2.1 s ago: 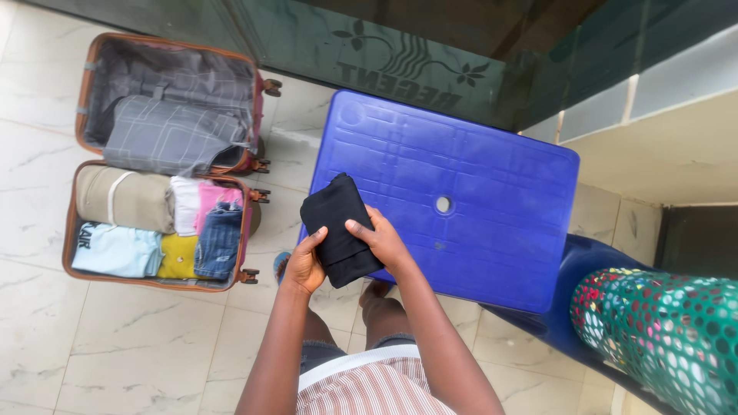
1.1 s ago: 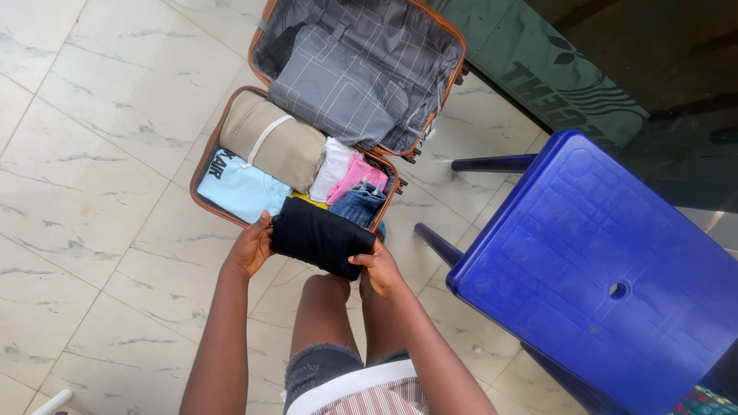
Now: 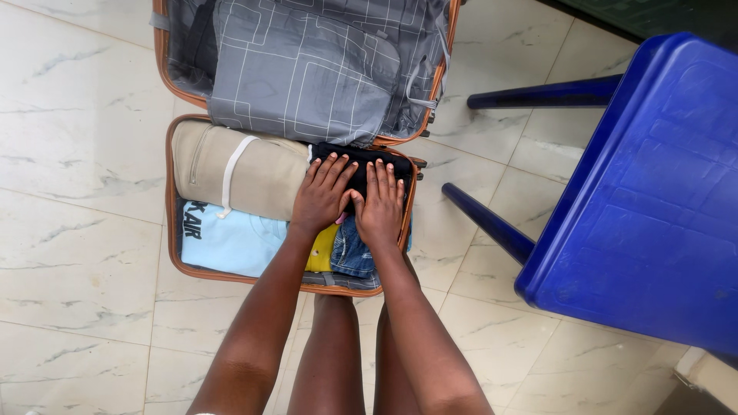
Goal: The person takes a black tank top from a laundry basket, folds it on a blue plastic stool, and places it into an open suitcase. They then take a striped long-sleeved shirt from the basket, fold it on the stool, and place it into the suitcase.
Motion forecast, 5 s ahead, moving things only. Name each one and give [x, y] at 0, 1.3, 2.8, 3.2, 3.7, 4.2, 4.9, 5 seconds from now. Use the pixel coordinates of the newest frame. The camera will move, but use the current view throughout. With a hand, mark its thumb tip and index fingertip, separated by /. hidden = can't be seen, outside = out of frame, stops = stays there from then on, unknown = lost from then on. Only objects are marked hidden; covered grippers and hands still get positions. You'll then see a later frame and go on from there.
folded black tank top: [360, 171] [376, 258] hidden hidden hidden hidden hidden hidden
left hand: [353, 190]/[353, 162] [386, 284]/[440, 251] outside outside outside outside outside outside
right hand: [353, 190]/[370, 165] [494, 359]/[480, 291] outside outside outside outside outside outside

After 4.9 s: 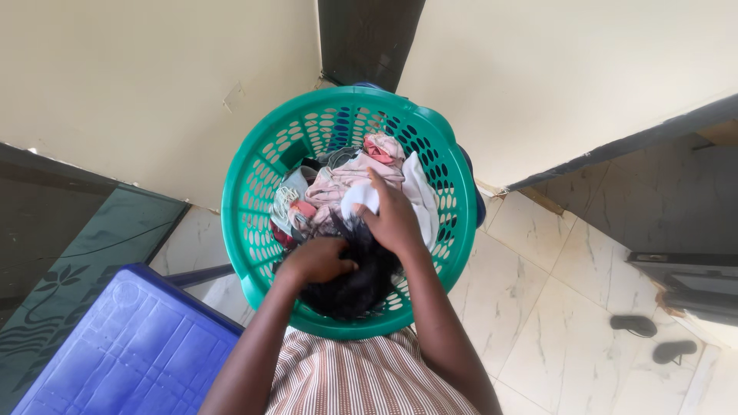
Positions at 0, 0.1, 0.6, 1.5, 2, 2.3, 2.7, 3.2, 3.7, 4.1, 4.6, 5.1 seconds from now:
black and white striped long-sleeved shirt: hidden hidden [363, 182] [401, 180] [406, 204] [345, 126] [270, 116] [276, 194] [321, 217] [311, 198] [176, 315] outside
black lacy garment: [349, 274] [353, 294] stops
white garment: [409, 202] [420, 214] [426, 213] [408, 244] stops
pale pink patterned garment: [349, 179] [349, 179] [387, 200] [372, 222] [363, 243] [350, 240] [337, 238] [451, 226] stops
left hand: [353, 264]/[346, 249] [368, 291]/[365, 277] [376, 233]/[385, 213] [382, 218]/[369, 188] [360, 184]/[364, 166] [303, 101]/[295, 85] [173, 109]/[182, 79] [242, 209]/[213, 116] [334, 183]/[303, 129] [192, 194]/[185, 159] [113, 287]/[125, 260] outside
right hand: [357, 208]/[369, 174] [354, 240]/[356, 224] [370, 253]/[377, 255] [408, 161]/[413, 168] [415, 152]/[416, 146] [360, 235]/[390, 176] [351, 214]/[367, 171] [427, 97]/[413, 93] [348, 235]/[368, 173] [505, 105]/[520, 83] [137, 259]/[125, 243] outside

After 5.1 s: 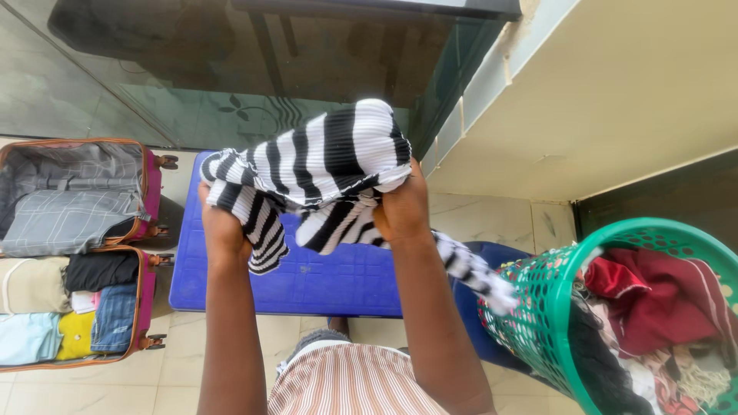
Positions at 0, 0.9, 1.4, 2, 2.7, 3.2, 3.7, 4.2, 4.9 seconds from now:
black and white striped long-sleeved shirt: [321, 173] [336, 216] [339, 214] [318, 210] [325, 209] [311, 219] [297, 212] [291, 250] [328, 256]
left hand: [228, 176]/[226, 167] [334, 205]/[311, 194] [327, 208]/[339, 197] [321, 195]/[325, 198] [356, 231]/[363, 235] [305, 246]/[318, 221] [280, 223]/[262, 186] [282, 248]/[294, 231] [324, 326]/[333, 304]
right hand: [387, 156]/[376, 143] [356, 205]/[356, 205] [349, 214]/[349, 191] [345, 204]/[343, 206] [326, 227]/[320, 229] [306, 219]/[302, 215] [308, 222]/[306, 214] [310, 242]/[307, 231] [343, 277]/[339, 262]

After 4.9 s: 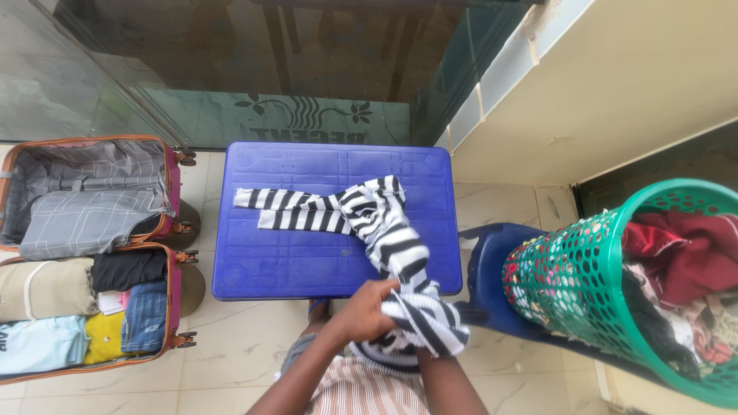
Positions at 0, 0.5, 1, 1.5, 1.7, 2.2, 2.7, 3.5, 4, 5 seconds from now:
black and white striped long-sleeved shirt: [392, 254] [383, 250] [333, 230] [337, 244] [319, 224] [306, 234] [307, 229] [312, 233] [306, 229] [348, 224]
left hand: [401, 321]/[404, 300] [362, 307]/[350, 248] [307, 233]/[312, 226] [325, 241]/[323, 226] [281, 208]/[292, 202] [361, 230]/[355, 216] [361, 230]/[351, 227] [345, 223]/[341, 221] [352, 190]/[363, 190] [336, 184]/[339, 190]
right hand: [406, 274]/[398, 261] [388, 259]/[378, 244] [334, 290]/[326, 256] [356, 247]/[355, 210] [372, 217]/[380, 207] [364, 238]/[372, 226] [371, 237]/[374, 232] [404, 228]/[406, 231] [351, 213]/[378, 180] [400, 194]/[391, 192]

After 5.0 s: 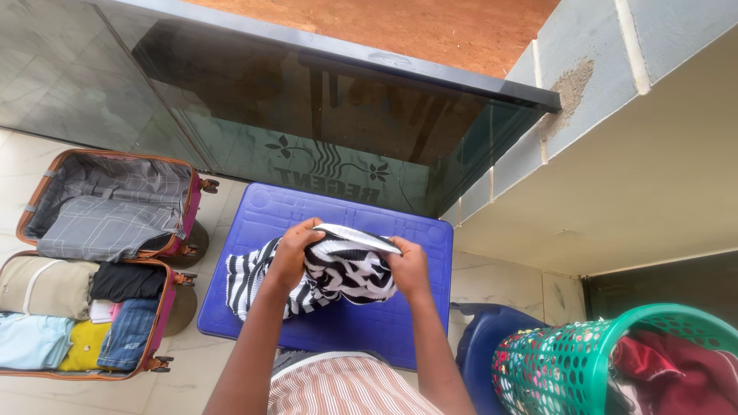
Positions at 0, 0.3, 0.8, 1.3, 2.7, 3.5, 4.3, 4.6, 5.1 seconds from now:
black and white striped long-sleeved shirt: [329, 267] [316, 282] [313, 267] [311, 275] [301, 281] stops
left hand: [322, 229]/[326, 234] [343, 268]/[347, 262] [329, 261]/[330, 254] [316, 255]/[319, 246] [333, 283]/[333, 273] [317, 276]/[314, 269] [314, 277]/[312, 273] [324, 291]/[328, 274] [328, 291]/[335, 270]
right hand: [385, 247]/[378, 242] [386, 237]/[385, 229] [367, 251]/[370, 239] [344, 269]/[352, 252] [344, 275]/[345, 260] [336, 286]/[336, 258] [321, 286]/[328, 270] [343, 279]/[341, 267] [346, 284]/[350, 268]

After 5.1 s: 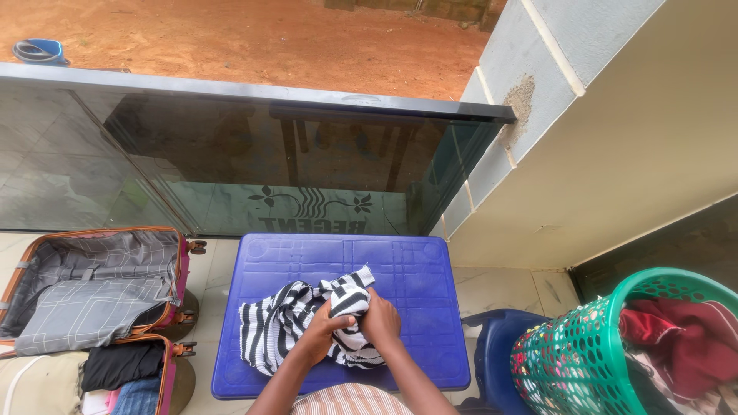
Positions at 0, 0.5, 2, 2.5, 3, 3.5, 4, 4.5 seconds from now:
black and white striped long-sleeved shirt: [317, 320] [321, 314] [319, 316] [318, 318] [321, 320] [323, 317] [338, 308] [323, 325]
left hand: [351, 319]/[352, 298] [329, 303]/[340, 300] [330, 309]/[337, 306] [340, 311]/[337, 305] [323, 309]/[332, 305] [320, 303]/[334, 299] [309, 327]/[310, 318] [350, 300]/[351, 300]
right hand: [365, 311]/[364, 295] [356, 299]/[357, 286] [351, 302]/[351, 308] [351, 306]/[352, 308] [366, 296]/[363, 303] [412, 281]/[390, 286] [410, 283]/[408, 270] [362, 334]/[362, 302]

